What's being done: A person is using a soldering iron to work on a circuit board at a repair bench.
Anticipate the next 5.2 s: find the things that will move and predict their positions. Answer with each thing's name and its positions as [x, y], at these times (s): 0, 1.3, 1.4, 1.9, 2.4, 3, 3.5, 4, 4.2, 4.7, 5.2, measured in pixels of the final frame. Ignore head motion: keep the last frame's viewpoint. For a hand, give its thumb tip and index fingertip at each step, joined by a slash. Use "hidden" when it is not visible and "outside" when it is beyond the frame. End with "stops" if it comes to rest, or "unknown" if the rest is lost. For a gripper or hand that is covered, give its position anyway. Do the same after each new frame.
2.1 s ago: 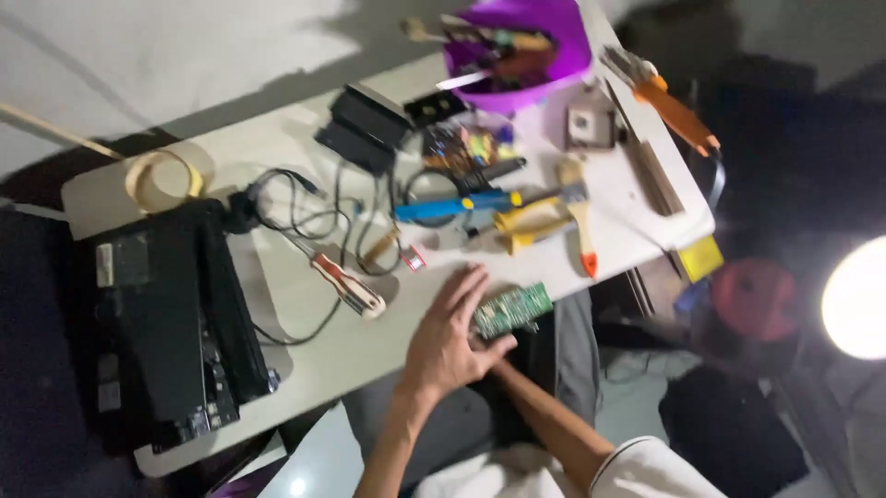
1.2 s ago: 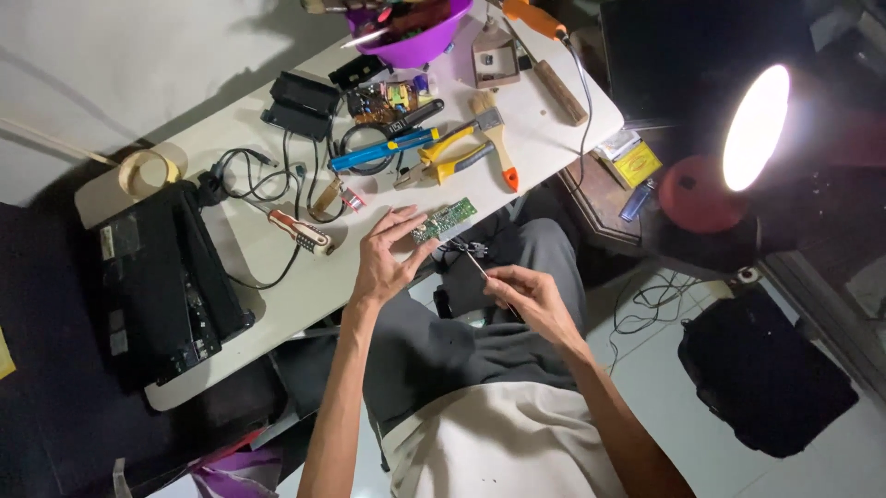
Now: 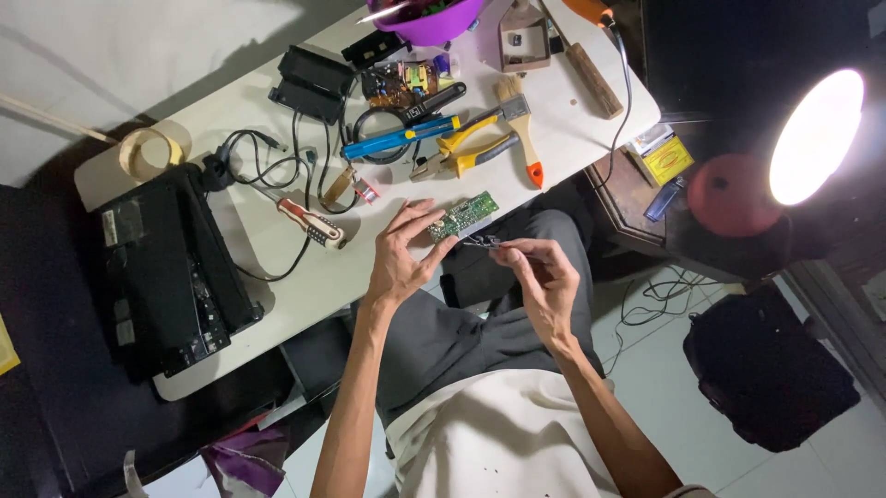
green circuit board: [462, 217] [468, 223] [469, 223] [468, 223] [471, 222] [472, 222] [473, 222] [469, 228] [475, 228] stops
small orange-handled needle tool: [497, 248] [495, 269] [496, 273] [491, 272] [489, 275] [486, 276] [478, 281] [444, 282] [431, 282] [432, 269] [438, 270]
left hand: [457, 237]/[445, 211] [462, 246]/[450, 214] [463, 246]/[452, 214] [463, 244]/[456, 212] [482, 285]/[456, 219] [503, 308]/[459, 224] [503, 302]/[461, 223] [473, 273]/[452, 240] [461, 251]/[449, 263] [455, 252]/[456, 251] [466, 252]/[465, 251]
right hand: [506, 252]/[504, 249] [492, 279]/[496, 274] [495, 282]/[498, 274] [487, 275]/[489, 264] [486, 281]/[483, 275] [490, 283]/[483, 275] [491, 234]/[486, 204] [480, 249]/[486, 217] [476, 254]/[487, 216] [472, 255]/[495, 226] [480, 249]/[494, 217]

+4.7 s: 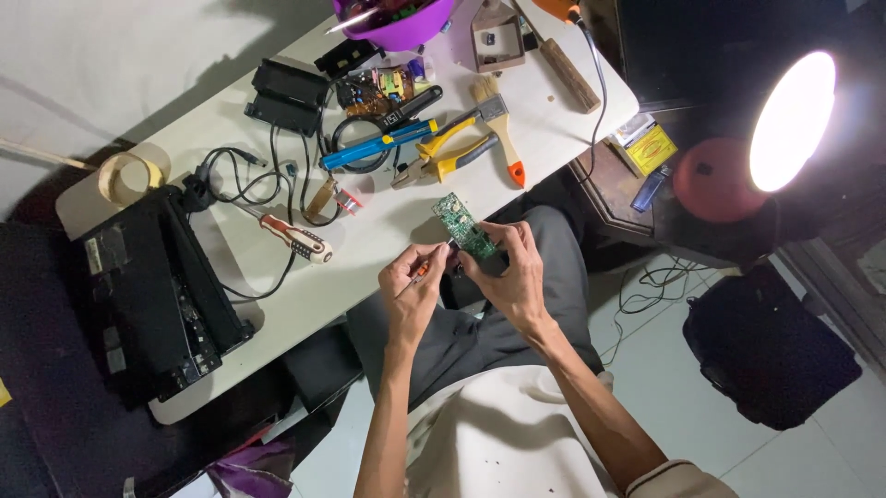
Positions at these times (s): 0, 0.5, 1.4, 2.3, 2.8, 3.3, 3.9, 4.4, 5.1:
green circuit board: [464, 228] [463, 227] [452, 223] [447, 229] [447, 222] stops
small orange-handled needle tool: [422, 270] [427, 270] [412, 255] [407, 234] [406, 216] [421, 214] [415, 215] stops
left hand: [443, 251]/[445, 250] [453, 250]/[452, 250] [440, 240]/[437, 235] [433, 224]/[429, 226] [431, 220]/[429, 220] stops
right hand: [460, 253]/[481, 222] [468, 246]/[479, 214] [445, 256]/[468, 227] [435, 270]/[462, 208] [434, 265]/[469, 181] [430, 253]/[473, 183] [429, 245]/[476, 183] [431, 245]/[478, 187] [438, 239]/[476, 186]

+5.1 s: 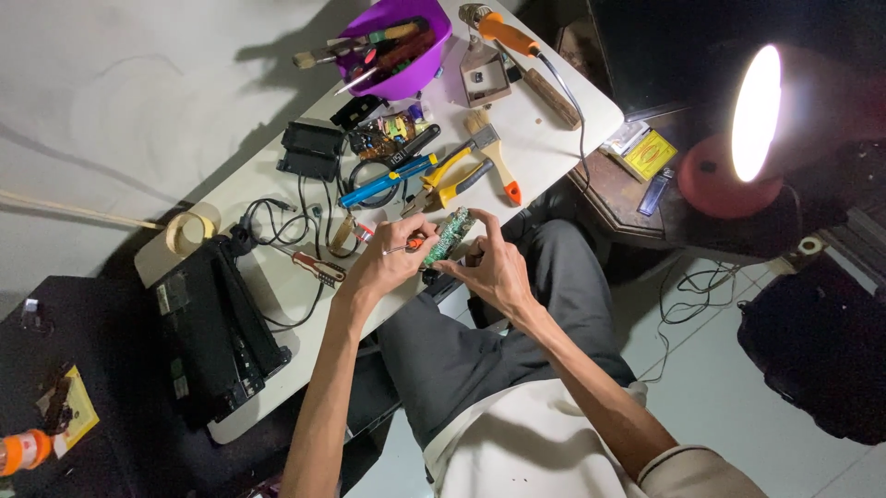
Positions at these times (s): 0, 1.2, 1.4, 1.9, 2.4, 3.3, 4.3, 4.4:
small orange-handled needle tool: [414, 243] [415, 239] [413, 240] [413, 242] [414, 243] [418, 244] [397, 235] [365, 233]
orange soldering iron: [491, 26] [500, 23] [529, 64] [523, 248] [514, 246] [513, 247] [513, 240] [523, 232]
left hand: [432, 237]/[431, 243] [429, 239]/[422, 236] [428, 238]/[421, 238] [431, 239]/[425, 243] [431, 237]/[427, 242] [431, 237]/[428, 242] [412, 234]/[414, 235] [390, 227]/[390, 223]
right hand: [440, 260]/[472, 209] [513, 54]/[516, 22] [545, 104]/[550, 73] [552, 252]/[552, 244] [541, 250]/[536, 241] [538, 250]/[533, 239] [539, 243]/[532, 235] [551, 235]/[542, 226]

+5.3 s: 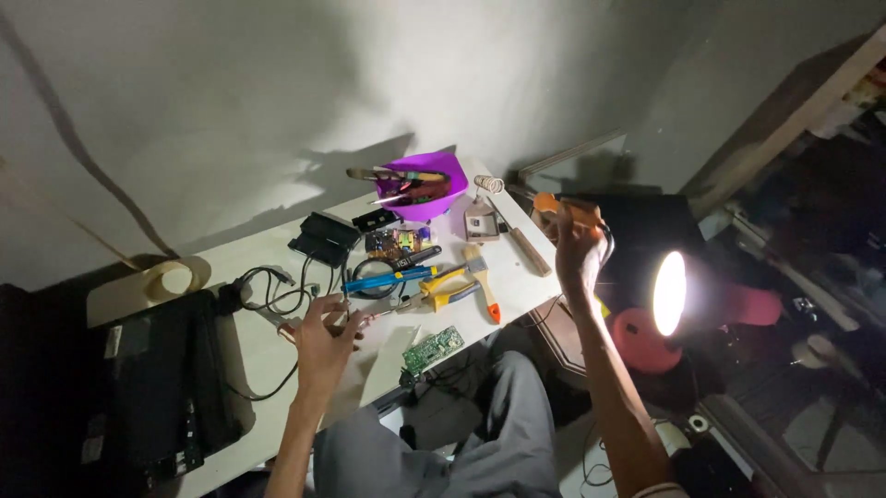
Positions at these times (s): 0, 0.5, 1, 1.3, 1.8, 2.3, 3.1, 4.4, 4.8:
green circuit board: [432, 350] [432, 350] [436, 342] [437, 337] [421, 333] [396, 335] [349, 359] [387, 341] [392, 342]
small orange-handled needle tool: [367, 317] [398, 319] stops
orange soldering iron: [547, 203] [510, 183] stops
left hand: [366, 319]/[347, 300] [389, 350]/[371, 335] [453, 356]/[433, 322] [451, 347]/[435, 326] [427, 335]/[422, 315] [383, 341]/[391, 331] [332, 355]/[339, 348] [371, 337]/[373, 324] [375, 329]/[378, 316]
right hand: [562, 204]/[558, 209] [521, 179]/[519, 199] [505, 206]/[510, 205] [499, 265]/[503, 243] [476, 324]/[472, 311] [438, 338]/[432, 335] [425, 367]/[422, 363] [511, 293]/[511, 288] [504, 296]/[509, 287]

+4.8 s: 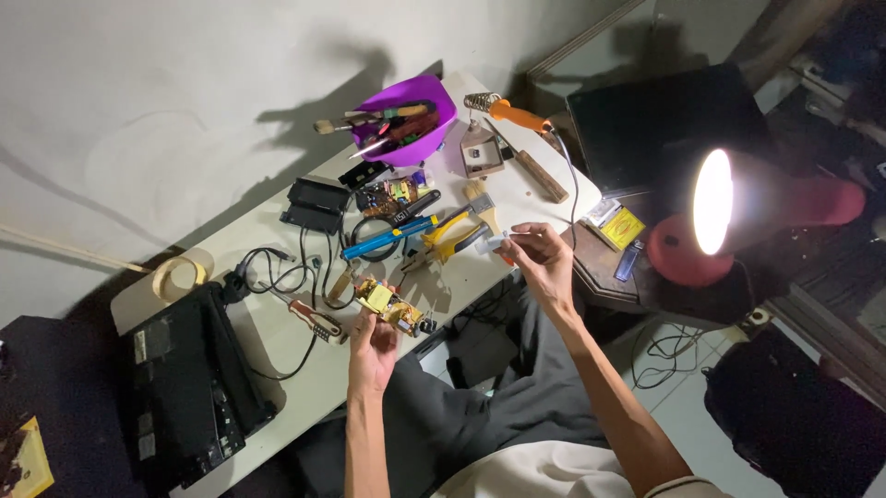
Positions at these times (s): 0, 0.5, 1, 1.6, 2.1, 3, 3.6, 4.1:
green circuit board: [392, 307] [394, 307] [391, 302] [386, 307] [391, 310] [419, 285] [421, 280] [423, 279]
small pale blue-grey component: [498, 241] [493, 202] [491, 177] hidden hidden hidden hidden hidden
left hand: [370, 298]/[375, 283] [372, 317]/[376, 307] [368, 306]/[373, 308] [367, 305]/[375, 310] [373, 299]/[392, 279] [413, 294]/[413, 295] [423, 286]/[411, 280] [419, 288]/[415, 288]
right hand: [502, 243]/[507, 232] [509, 208]/[508, 198] [492, 183]/[499, 156] [418, 323]/[413, 316] [411, 330]/[412, 325] [433, 314]/[440, 292] [438, 305]/[441, 281] [438, 303]/[440, 275]

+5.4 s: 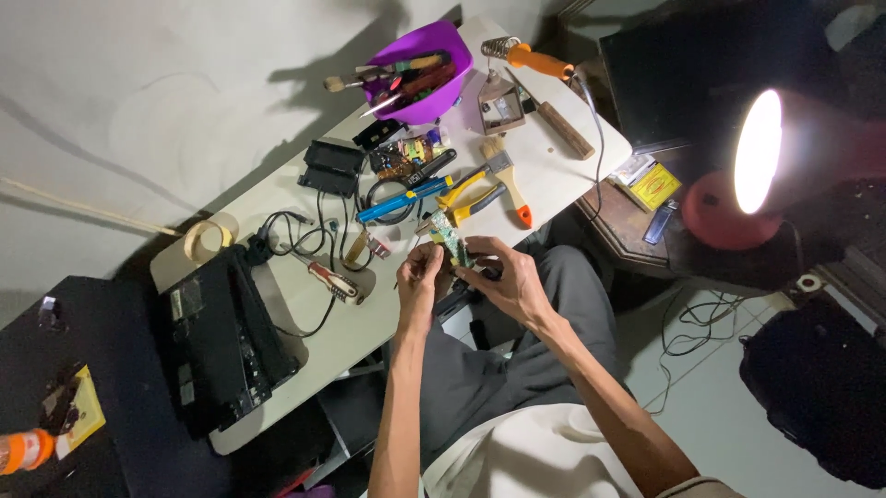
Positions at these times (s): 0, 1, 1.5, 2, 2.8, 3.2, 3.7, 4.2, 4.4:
orange soldering iron: [519, 54] [531, 67] [569, 196] [550, 230] [536, 264] [526, 266] stops
left hand: [450, 238]/[432, 247] [433, 241]/[422, 250] [430, 245]/[435, 248] [458, 229]/[433, 238] [445, 236]/[429, 242] [438, 241]/[426, 244] [442, 234]/[410, 247] stops
right hand: [458, 270]/[466, 239] [532, 85]/[538, 66] [575, 206]/[584, 194] [553, 235]/[546, 222] [537, 274]/[541, 261] [520, 279]/[529, 266] stops

